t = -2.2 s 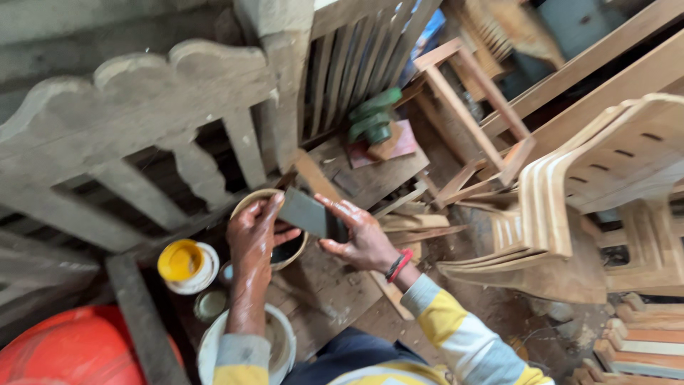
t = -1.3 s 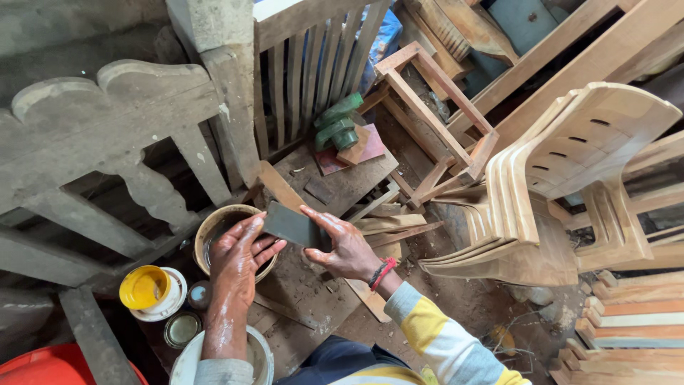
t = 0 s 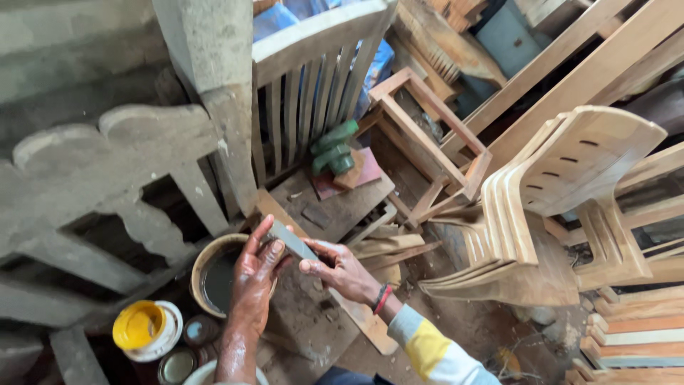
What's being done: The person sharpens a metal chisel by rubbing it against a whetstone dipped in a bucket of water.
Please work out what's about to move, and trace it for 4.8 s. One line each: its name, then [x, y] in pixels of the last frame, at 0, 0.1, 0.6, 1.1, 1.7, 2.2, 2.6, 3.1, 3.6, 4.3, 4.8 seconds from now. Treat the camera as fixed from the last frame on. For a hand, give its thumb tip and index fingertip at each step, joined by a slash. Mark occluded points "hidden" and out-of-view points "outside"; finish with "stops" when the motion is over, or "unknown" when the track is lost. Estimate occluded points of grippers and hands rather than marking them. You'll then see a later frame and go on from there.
gray rectangular whetstone: [293, 242] [293, 242] [283, 246] [283, 244] [284, 245] [296, 254] [316, 253] [322, 250] [319, 248] [316, 246] [344, 267]
left hand: [278, 245]/[271, 219] [279, 242]/[271, 216] [256, 236]/[252, 218] [276, 243]/[262, 219] [274, 241]/[258, 224] [267, 234]/[267, 235] [297, 242]/[292, 231] [289, 235]/[296, 234] [291, 239]/[289, 227] [289, 236]/[290, 226] [299, 254]/[295, 246]
right hand: [303, 266]/[296, 244] [305, 263]/[294, 243] [310, 273]/[294, 250] [299, 264]/[294, 256] [302, 262]/[294, 238] [315, 260]/[303, 246] [333, 267]/[324, 247] [342, 263]/[334, 244] [349, 262]/[339, 242] [348, 247]/[336, 242] [352, 294]/[361, 264]

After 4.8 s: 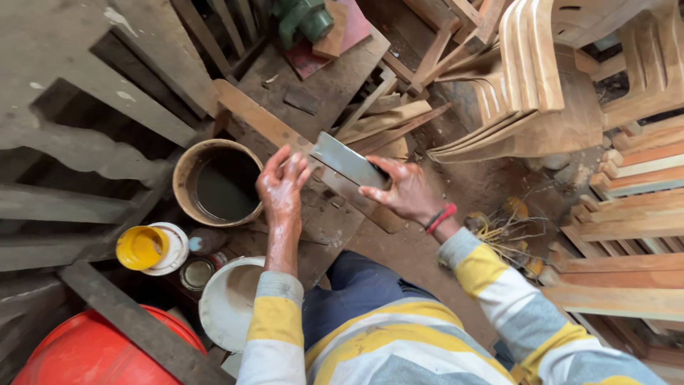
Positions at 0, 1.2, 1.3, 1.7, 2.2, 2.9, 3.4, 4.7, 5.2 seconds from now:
gray rectangular whetstone: [349, 164] [352, 186] [353, 185] [314, 176] [241, 207] [219, 202] [222, 206] [240, 201] [240, 200]
left hand: [295, 157]/[290, 148] [300, 217]/[301, 216] [286, 218]/[288, 217] [289, 176]/[299, 172] [234, 193]/[216, 197] [217, 198]/[200, 199] [217, 202]/[201, 205] [242, 184]/[248, 198] [248, 191]/[248, 197]
right hand: [362, 192]/[369, 157] [361, 209]/[368, 180] [362, 208]/[370, 177] [323, 199]/[330, 164] [290, 155]/[275, 150] [270, 203]/[264, 196] [264, 197]/[264, 194] [257, 181]/[274, 181] [267, 171]/[264, 163]

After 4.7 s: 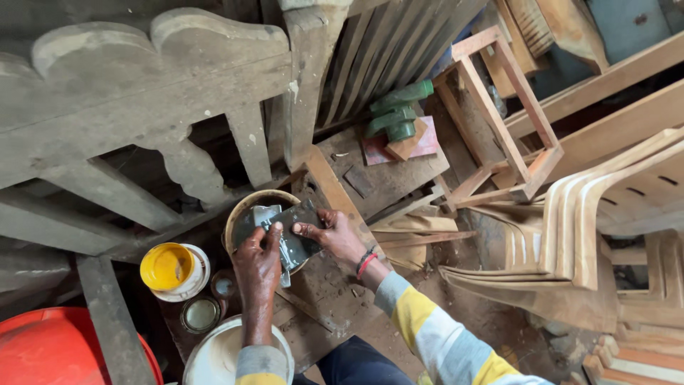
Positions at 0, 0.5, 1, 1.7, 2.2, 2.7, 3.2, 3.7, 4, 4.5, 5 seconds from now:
gray rectangular whetstone: [267, 237] [268, 237] [266, 247] [234, 241] [243, 234] [254, 225] [254, 234] [258, 229] [254, 235] stops
dark square sheet: [296, 233] [303, 229] [293, 226] [254, 217] [267, 224] [276, 236] [287, 242] [279, 232] [277, 232] [281, 229] [279, 223]
left hand: [279, 223]/[273, 237] [281, 233]/[275, 236] [277, 232]/[271, 235] [240, 231]/[238, 234] [249, 226]/[249, 236] [264, 227]/[261, 232] [267, 229]/[262, 237] [266, 230]/[261, 230] [263, 230]/[261, 230] [273, 235]/[266, 243] [258, 237]/[260, 234]
right hand: [294, 227]/[307, 233] [311, 223]/[309, 213] [315, 212]/[309, 217] [299, 264]/[308, 284] [314, 249]/[311, 257] [285, 221]/[287, 201] [284, 224]/[292, 214] [309, 231]/[305, 225] [308, 235]/[309, 232] [313, 223]/[313, 231] [315, 230]/[310, 219]

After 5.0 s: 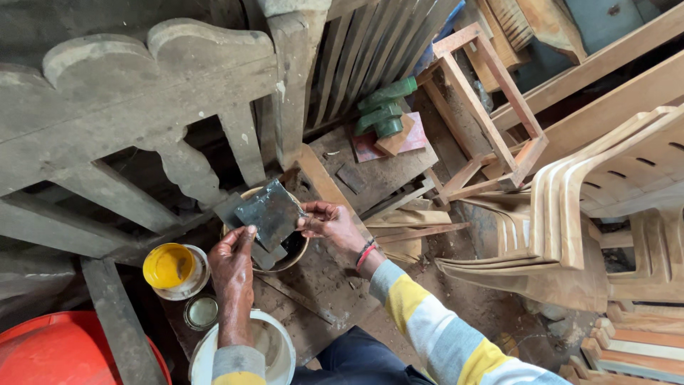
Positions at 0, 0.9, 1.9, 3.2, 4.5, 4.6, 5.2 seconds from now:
gray rectangular whetstone: [249, 230] [303, 223] [293, 236] [236, 218] [220, 224] [221, 224] [302, 244]
dark square sheet: [270, 215] [360, 199] [339, 200] hidden hidden hidden hidden
small blue-gray square piece: hidden hidden hidden hidden hidden [272, 218] [365, 234]
left hand: [251, 228]/[253, 227] [310, 212]/[310, 225] [293, 233]/[281, 225] [250, 212]/[225, 207] [232, 212]/[230, 213] [229, 208]/[231, 213] [306, 224]/[301, 232]
right hand: [304, 220]/[299, 210] [389, 210]/[385, 205] [366, 209]/[366, 208] [245, 226]/[243, 221] [261, 225]/[267, 222] [275, 216]/[273, 217] [376, 232]/[375, 228]

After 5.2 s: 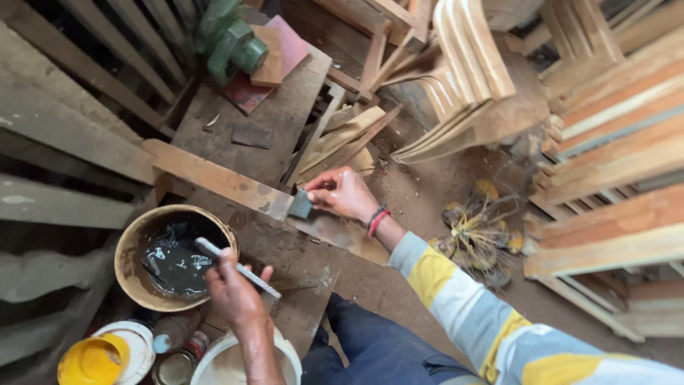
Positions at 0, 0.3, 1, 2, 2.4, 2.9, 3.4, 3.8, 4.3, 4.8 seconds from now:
gray rectangular whetstone: [239, 268] [281, 257] [314, 235] [314, 233] [317, 230] [316, 226] [345, 209] [316, 220] [331, 239] [331, 239]
long rusty chisel blade: [291, 286] [291, 286] [291, 286] [291, 286] [291, 286] [291, 286] [291, 286] [291, 286] [291, 286] [275, 300]
left hand: [225, 250]/[232, 256] [274, 238]/[261, 260] [320, 211]/[267, 224] [305, 226]/[279, 231] [306, 225]/[275, 227] [436, 268]/[385, 165] [404, 257]/[357, 180] [399, 249]/[361, 174] [197, 281]/[202, 276] [215, 274]/[205, 275]
right hand: [310, 194]/[307, 191] [308, 209]/[308, 204] [324, 205]/[320, 208] [338, 259]/[325, 222] [335, 257]/[325, 221] [335, 250]/[331, 220] [319, 247]/[315, 221] [320, 243]/[313, 223] [326, 294]/[302, 285] [301, 295]/[295, 287]

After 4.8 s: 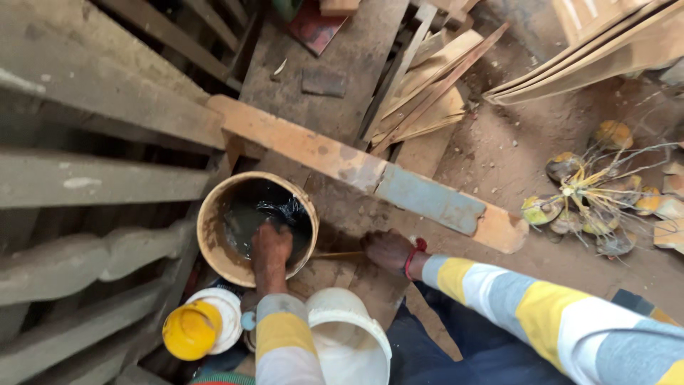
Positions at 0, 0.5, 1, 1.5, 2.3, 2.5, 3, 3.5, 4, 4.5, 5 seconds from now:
long rusty chisel blade: [342, 255] [418, 276] [444, 176] [452, 174] [351, 176] [347, 182] [384, 194] [389, 194] [391, 174] [428, 161] [419, 172]
left hand: [282, 225]/[272, 224] [312, 238]/[297, 220] [427, 178]/[371, 162] [440, 183]/[362, 162] [268, 211]/[260, 210] [256, 199]/[255, 197] [395, 179]/[345, 171] [405, 166]/[320, 166] [390, 166]/[301, 161] [417, 170]/[329, 163] [421, 178]/[327, 170]
right hand: [369, 252]/[363, 242] [489, 289]/[483, 273] [489, 200]/[471, 187] [482, 197]/[469, 183] [442, 189]/[421, 176] [433, 191]/[410, 176] [443, 186]/[420, 171] [447, 184]/[426, 170] [435, 175]/[417, 166] [473, 174]/[450, 163] [470, 190]/[444, 178]

